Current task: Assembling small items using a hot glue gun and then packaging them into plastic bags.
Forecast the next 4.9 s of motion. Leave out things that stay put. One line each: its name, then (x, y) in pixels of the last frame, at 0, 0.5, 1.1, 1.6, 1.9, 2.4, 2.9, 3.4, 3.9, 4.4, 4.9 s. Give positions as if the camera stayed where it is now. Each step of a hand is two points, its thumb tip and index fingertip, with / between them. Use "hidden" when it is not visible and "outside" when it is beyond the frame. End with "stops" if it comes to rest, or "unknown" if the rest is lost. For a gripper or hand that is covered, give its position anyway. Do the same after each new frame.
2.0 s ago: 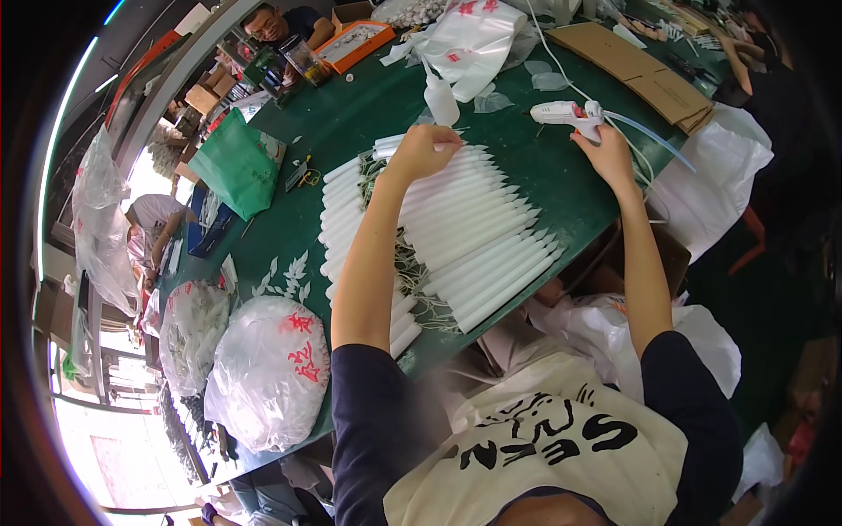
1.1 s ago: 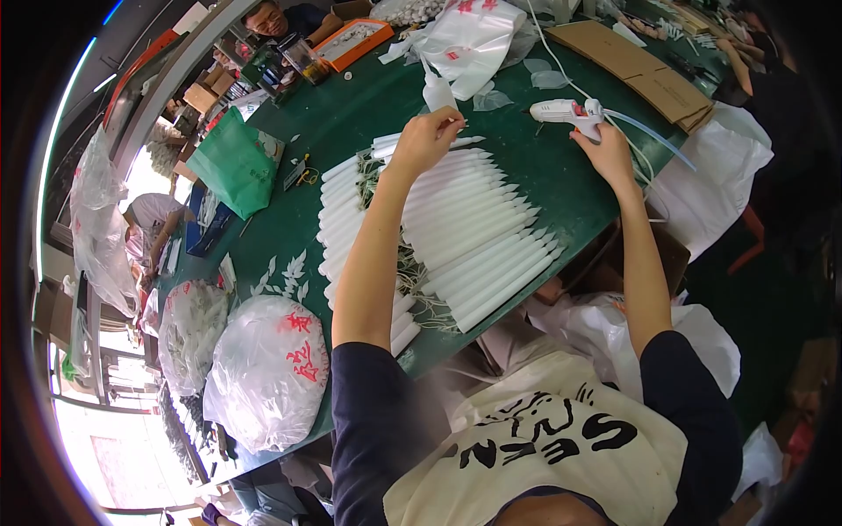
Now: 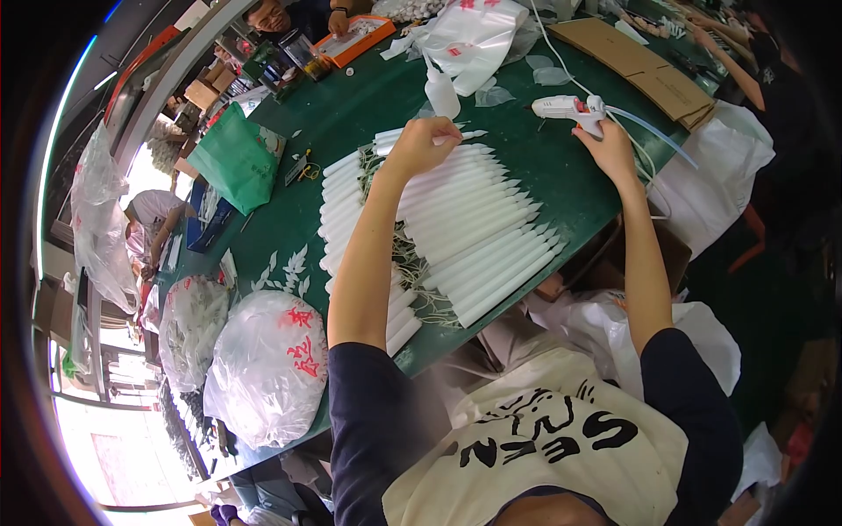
white hot glue gun: (578, 110) (578, 110) (567, 110) (558, 116) (545, 119) (528, 127) stops

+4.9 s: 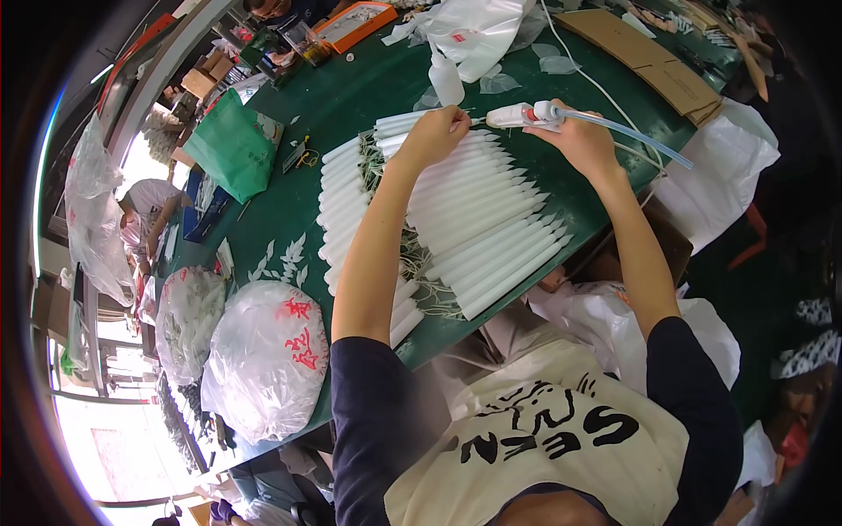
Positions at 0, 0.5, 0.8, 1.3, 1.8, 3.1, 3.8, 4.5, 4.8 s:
white hot glue gun: (530, 116) (533, 118) (534, 119) (536, 118) (536, 121) (579, 93) stops
left hand: (467, 122)/(462, 122) (463, 119)/(461, 120) (465, 118)/(462, 123) (464, 118)/(463, 121) (462, 115)/(462, 117) (463, 122)/(462, 122) (463, 117)/(461, 117) (457, 106)/(458, 102) (459, 111)/(456, 108)
right hand: (530, 131)/(556, 115) (529, 131)/(552, 119) (533, 130)/(554, 118) (533, 128)/(553, 117) (534, 131)/(552, 118) (567, 104)/(586, 107) (592, 141)/(623, 152) (305, 263)/(302, 259) (314, 264)/(310, 265)

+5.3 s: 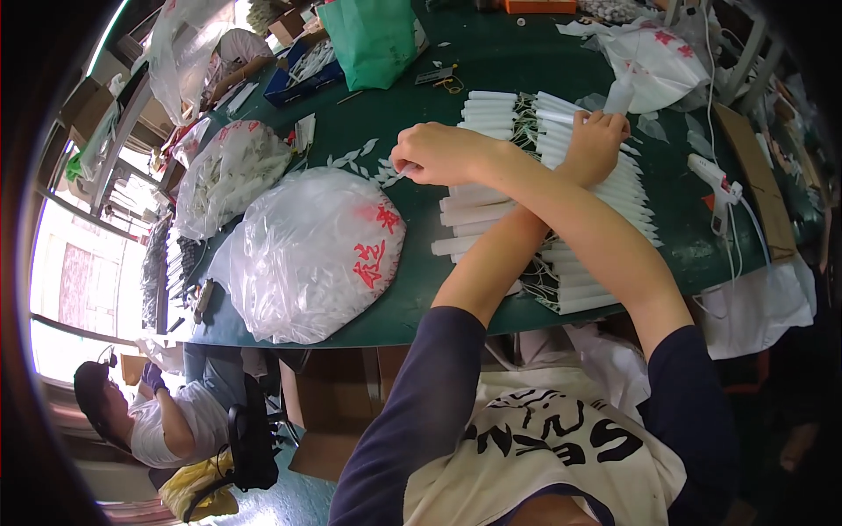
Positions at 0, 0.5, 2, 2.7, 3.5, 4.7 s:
small plastic flame tip: (401, 171) (666, 128) (633, 137) (624, 144) stops
left hand: (623, 131)/(624, 130) (622, 122)/(620, 121) (617, 127)/(616, 128) (608, 148)/(612, 138) (608, 141)/(612, 135) (618, 145)/(616, 142)
right hand: (413, 170)/(408, 169) (666, 132)/(668, 121) (641, 141)/(643, 135) (634, 151)/(635, 143) (630, 149)/(637, 146) (629, 144)/(631, 150)

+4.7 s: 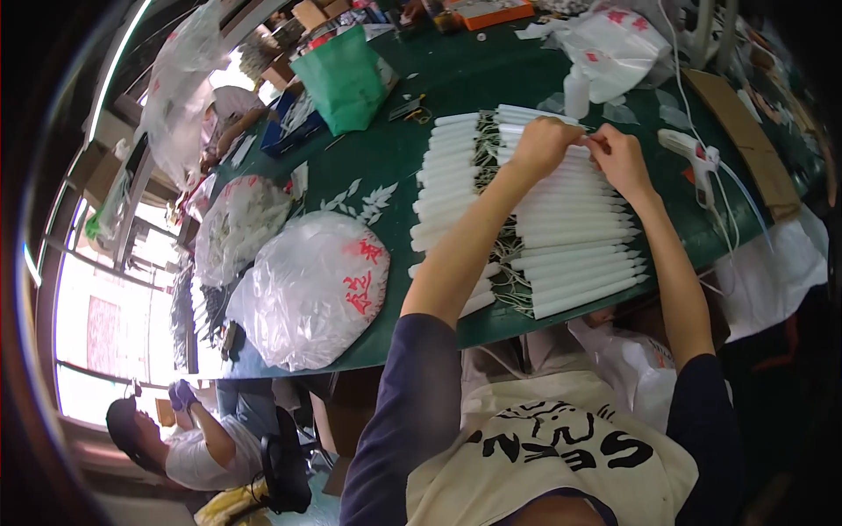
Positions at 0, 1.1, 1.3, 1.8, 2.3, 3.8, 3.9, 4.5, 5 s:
white hot glue gun: (695, 154) (695, 154) (695, 154) (695, 154) (695, 154) (677, 153) (674, 150) (657, 143) (640, 137)
left hand: (579, 141)/(577, 139) (576, 145)/(576, 144) (575, 142)/(576, 140) (576, 142)/(579, 139) (575, 132)/(581, 125) (568, 128)/(571, 127) (567, 129)/(570, 129) (576, 125)/(574, 122) (580, 127)/(575, 124)
right hand: (588, 138)/(593, 143) (583, 142)/(589, 150) (587, 140)/(591, 144) (582, 133)/(585, 144) (623, 143)/(633, 152) (669, 162)/(684, 163) (665, 160)/(680, 159) (651, 154)/(668, 162) (635, 149)/(657, 142)

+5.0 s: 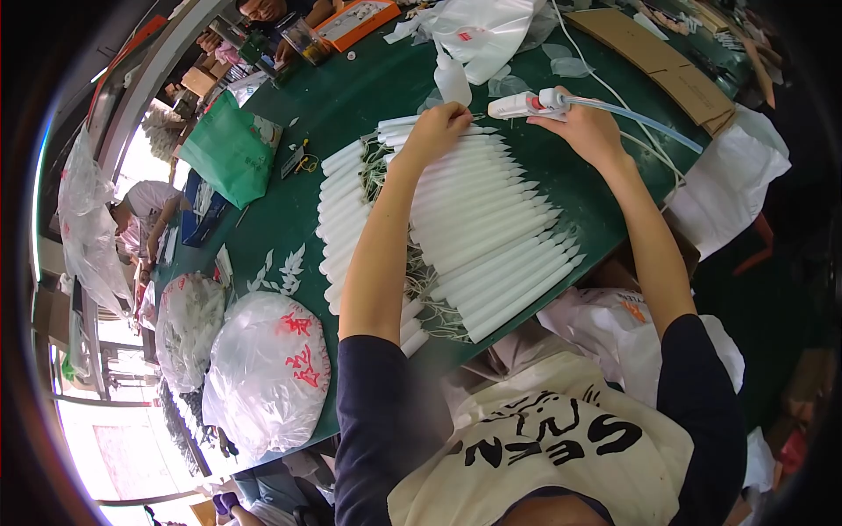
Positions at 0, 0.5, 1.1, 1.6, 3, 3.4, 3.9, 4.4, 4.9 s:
white hot glue gun: (534, 105) (527, 106) (525, 108) (524, 106) (526, 109) (531, 107) (568, 90) (531, 106) (588, 85)
right hand: (532, 120)/(555, 103) (525, 122)/(550, 102) (524, 124)/(550, 104) (523, 122)/(549, 103) (524, 123)/(550, 107) (529, 123)/(553, 102) (565, 105)/(572, 104) (529, 123)/(547, 113) (580, 98)/(591, 95)

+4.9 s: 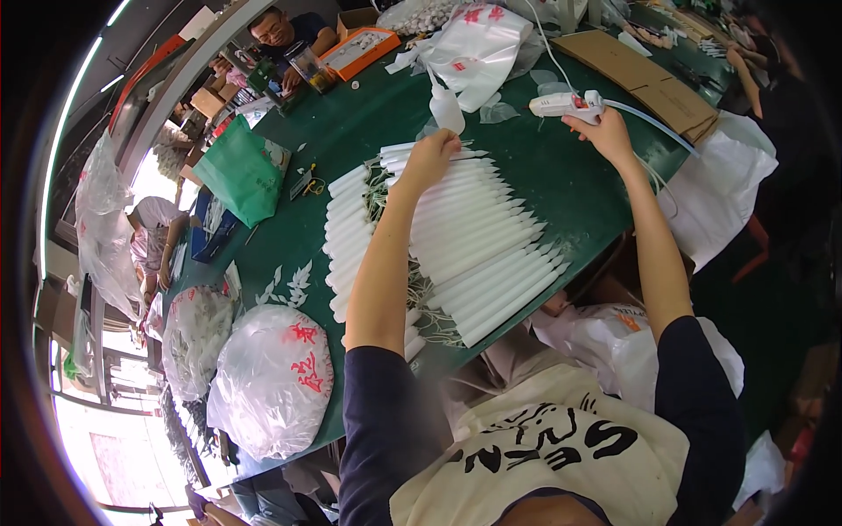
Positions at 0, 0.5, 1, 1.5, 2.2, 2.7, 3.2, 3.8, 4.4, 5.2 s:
white LED taper candle: (399, 149) (404, 148) (404, 149) (410, 147) (420, 143) (416, 145) (405, 144) (400, 149) stops
small plastic flame tip: hidden hidden hidden hidden (321, 285) (299, 253) (470, 120) (480, 137) (474, 143) (465, 149)
left hand: (455, 140)/(454, 143) (459, 140)/(460, 142) (465, 139)/(464, 140) (471, 139)/(469, 140) (476, 136)/(475, 137) (475, 141)/(473, 140) (470, 141)/(466, 141) (460, 140)/(458, 141) (460, 143)/(458, 144) (448, 152)/(451, 143)
right hand: (565, 120)/(576, 116) (590, 135)/(609, 119) (466, 207)/(492, 212) (309, 275)/(309, 270) (327, 284)/(320, 284) (304, 252)/(293, 245) (475, 121)/(471, 109) (485, 137)/(484, 126) (483, 141)/(482, 132) (478, 149)/(474, 139)

